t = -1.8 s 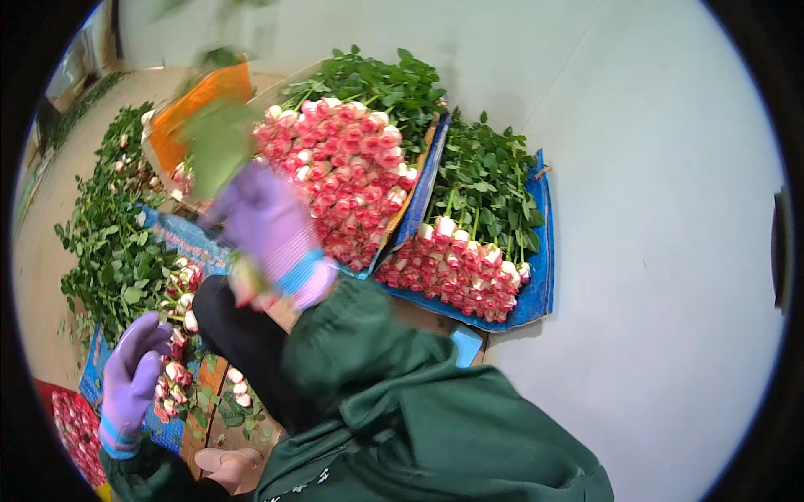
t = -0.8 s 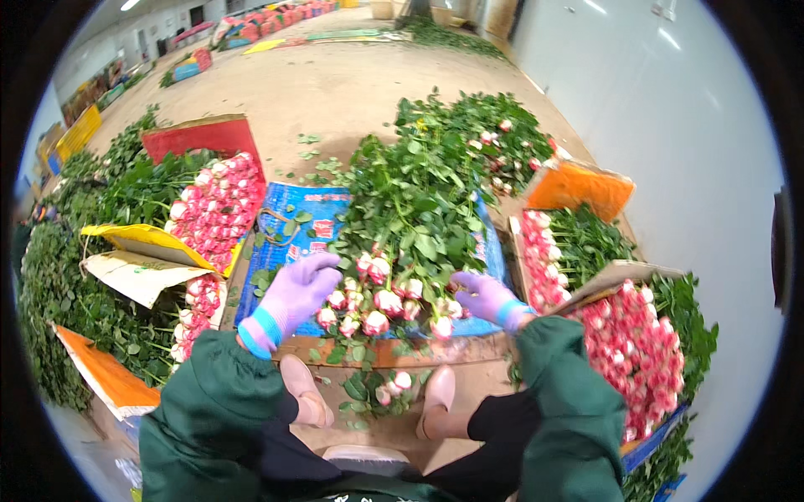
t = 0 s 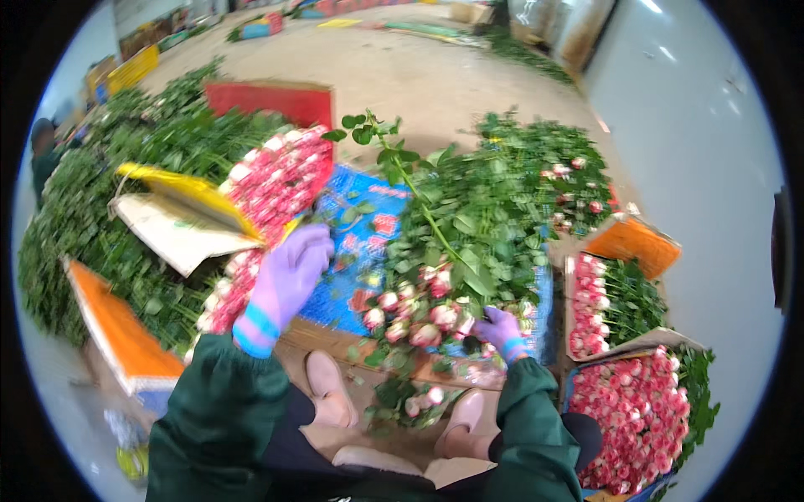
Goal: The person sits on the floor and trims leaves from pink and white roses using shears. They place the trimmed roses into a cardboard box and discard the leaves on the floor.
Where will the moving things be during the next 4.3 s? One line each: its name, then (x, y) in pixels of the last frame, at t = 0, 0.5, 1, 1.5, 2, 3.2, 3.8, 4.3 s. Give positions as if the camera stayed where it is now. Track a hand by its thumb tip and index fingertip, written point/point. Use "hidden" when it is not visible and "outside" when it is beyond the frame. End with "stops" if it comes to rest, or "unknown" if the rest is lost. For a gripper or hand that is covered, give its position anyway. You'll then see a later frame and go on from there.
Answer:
pink and white rose with long leafy stem: (440, 238) (391, 352) (388, 359) (400, 366) (402, 364) (291, 111) (275, 126) (275, 120)
left hand: (322, 248)/(326, 233) (237, 218)/(240, 208) (261, 219)/(264, 210) (237, 217)/(245, 207) (253, 216)/(259, 206) (322, 170)/(327, 169) (328, 131)/(332, 137) (346, 296)/(356, 288)
right hand: (478, 324)/(480, 313) (470, 384)/(467, 371) (469, 386)/(462, 375) (454, 384)/(454, 372) (453, 381)/(453, 368) (494, 327)/(488, 303) (488, 317)/(487, 305) (445, 348)/(453, 345)

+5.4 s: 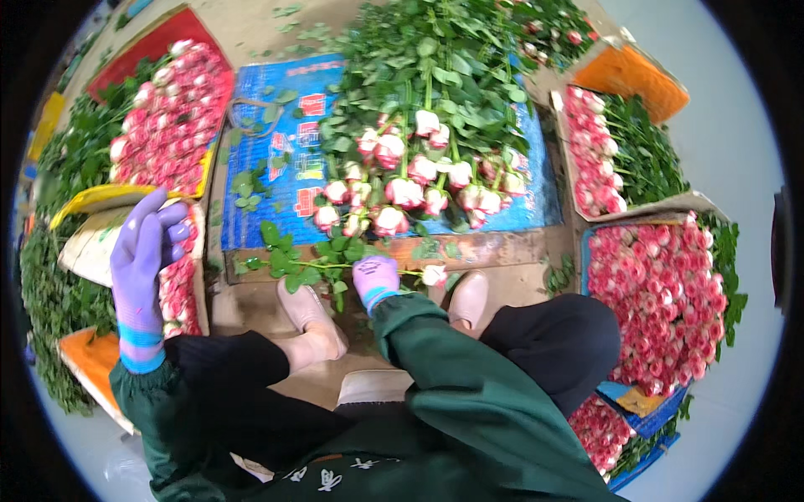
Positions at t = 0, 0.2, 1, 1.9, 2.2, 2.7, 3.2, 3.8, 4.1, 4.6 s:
pink and white rose with leafy stem: (337, 267) (343, 261) (255, 184) (515, 71) (676, 155) (654, 170) stops
bunch of pink and white roses: hidden hidden hidden hidden hidden hidden (433, 90) (435, 95) (407, 130) (407, 142)
left hand: (154, 217)/(164, 193) (159, 212)/(169, 190) (265, 284)/(267, 271) (387, 281)/(396, 231) (304, 213)/(313, 191) (293, 218)/(300, 195) (300, 229)/(302, 204) (329, 201)/(334, 190) (407, 138)/(400, 150) (367, 194)/(363, 179)
right hand: (366, 272)/(367, 273) (363, 266)/(364, 264) (302, 260)/(294, 232) (476, 166)/(464, 146) (653, 153)/(652, 156) (455, 127)/(486, 102) (461, 139)/(467, 132) (449, 147)/(439, 131) (416, 209)/(424, 203) (439, 203)/(436, 190)

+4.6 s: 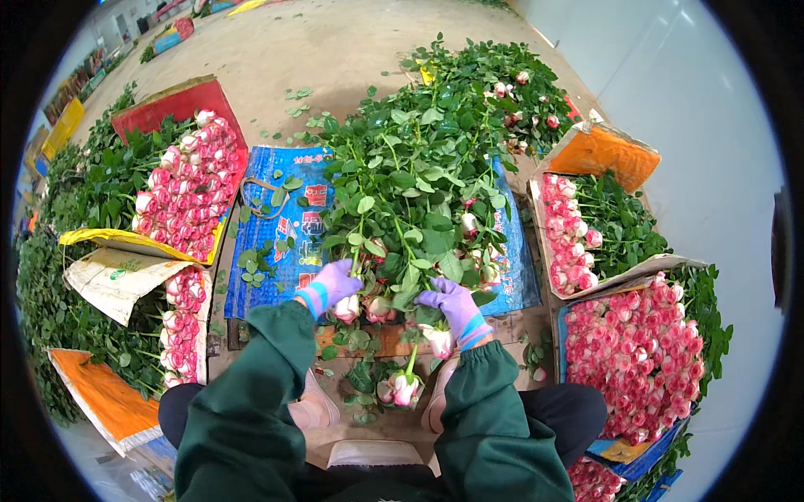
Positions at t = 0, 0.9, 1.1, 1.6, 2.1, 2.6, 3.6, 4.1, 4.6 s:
bunch of pink and white roses: (396, 238) (264, 193) (359, 257) (385, 239) (333, 225) (158, 118) (209, 193) (327, 254) (334, 283)
pink and white rose with leafy stem: hidden (424, 244) (446, 258) (445, 262) (456, 242) (468, 244) (415, 185) (357, 242) (376, 258)
left hand: (360, 284)/(356, 270) (302, 231)/(309, 231) (373, 289)/(378, 278) (409, 279)/(417, 276) (326, 273)/(326, 276) (165, 169)/(172, 179) (232, 271)/(246, 280) (333, 340)/(341, 335) (339, 361)/(353, 355)
right hand: (421, 295)/(419, 283) (441, 291)/(437, 298) (453, 291)/(446, 297) (447, 304)/(442, 309) (454, 293)/(449, 292) (454, 299)/(462, 289) (385, 226)/(410, 210) (319, 299)/(320, 293) (357, 286)/(356, 288)

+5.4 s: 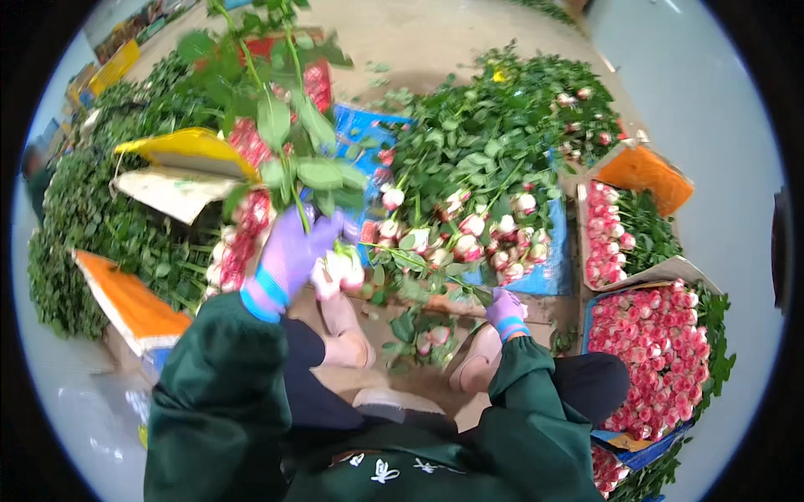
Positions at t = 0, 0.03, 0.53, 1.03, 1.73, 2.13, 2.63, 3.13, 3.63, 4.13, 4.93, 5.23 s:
bunch of pink and white roses: (289, 151) (276, 148) (249, 140) (275, 128) (435, 207) (433, 213) (439, 224) (449, 214) (445, 196) (436, 213) (597, 185) (681, 192)
pink and white rose with leafy stem: (433, 270) (426, 275) (369, 294) (381, 286) (449, 214) hidden hidden hidden hidden hidden hidden hidden
pink and white rose with leafy stem: hidden hidden hidden hidden hidden (525, 218) (538, 212) (480, 213) hidden hidden hidden hidden
left hand: (341, 219)/(348, 234) (333, 208)/(340, 224) (301, 169)/(313, 177) (315, 181)/(325, 182) (441, 278)/(446, 269) (442, 279)/(445, 286) (447, 278)/(452, 278) (424, 266)/(446, 246) (427, 267)/(451, 240) (444, 269)/(459, 261) (561, 255)/(559, 255) (510, 140)/(506, 149)
right hand: (488, 307)/(487, 294) (485, 310)/(483, 298) (417, 312)/(416, 314) (417, 299)/(415, 297) (436, 252)/(437, 235) (511, 257)/(521, 261) (517, 248)/(515, 241) (473, 241)/(462, 234) (473, 225)/(462, 228) (455, 260)/(454, 248) (584, 199)/(565, 191) (663, 184)/(658, 183)

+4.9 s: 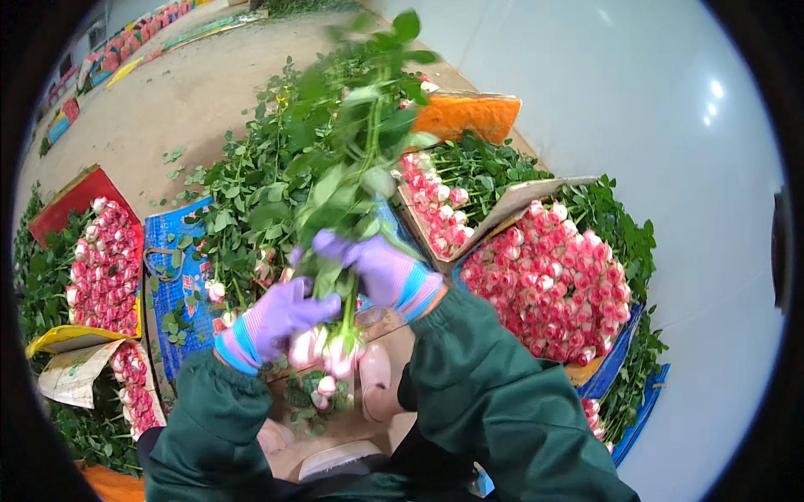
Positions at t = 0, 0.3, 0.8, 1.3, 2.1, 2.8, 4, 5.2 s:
bunch of pink and white roses: (345, 201) (500, 126) (462, 151) stops
small bunch of pink and white roses: hidden hidden hidden hidden hidden (250, 255) (226, 309) (234, 349)
left hand: (336, 300)/(347, 292) (264, 197)/(273, 202) (165, 285)/(168, 291) (169, 301)/(173, 306) (166, 339)/(174, 339) (240, 268)/(222, 267) (252, 358)/(253, 345) (274, 407)/(289, 405)
right hand: (328, 232)/(310, 233) (477, 124)/(471, 127) (476, 138)/(475, 153) (477, 193)/(484, 191) (462, 198)/(468, 188) (307, 248)/(315, 248) (245, 327)/(242, 325) (286, 313)/(289, 301)

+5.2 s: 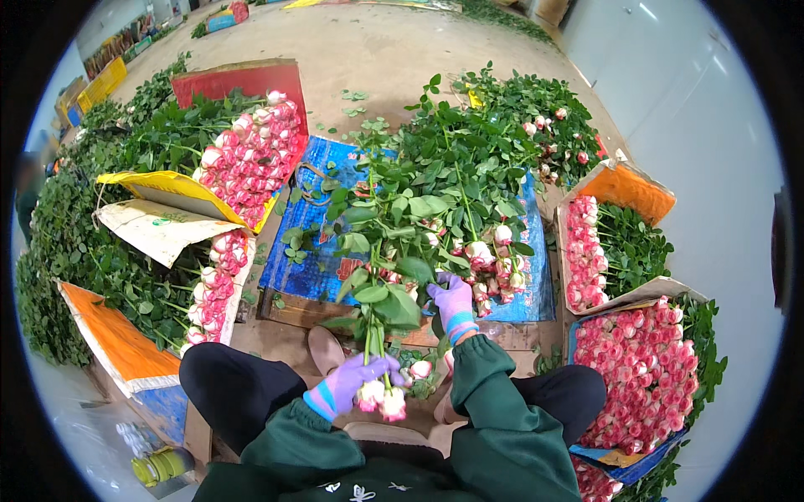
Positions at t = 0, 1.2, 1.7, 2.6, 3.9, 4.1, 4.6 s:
small bunch of pink and white roses: (377, 295) (374, 308) (358, 305) (186, 220) (251, 254) (291, 272) (264, 245)
pink and white rose with leafy stem: (440, 245) (406, 260) (531, 205) (366, 327) (540, 205) (699, 400) (662, 472)
left hand: (388, 365)/(400, 369) (388, 382)/(390, 379) (361, 370)/(366, 357) (206, 211)/(216, 197) (259, 232)/(264, 208) (291, 247)/(299, 227) (302, 245)/(312, 229)
right hand: (426, 286)/(433, 277) (392, 322)/(396, 322) (518, 243)/(516, 233) (414, 345)/(414, 343) (534, 264)/(531, 254) (730, 361)/(734, 349) (658, 474)/(661, 475)

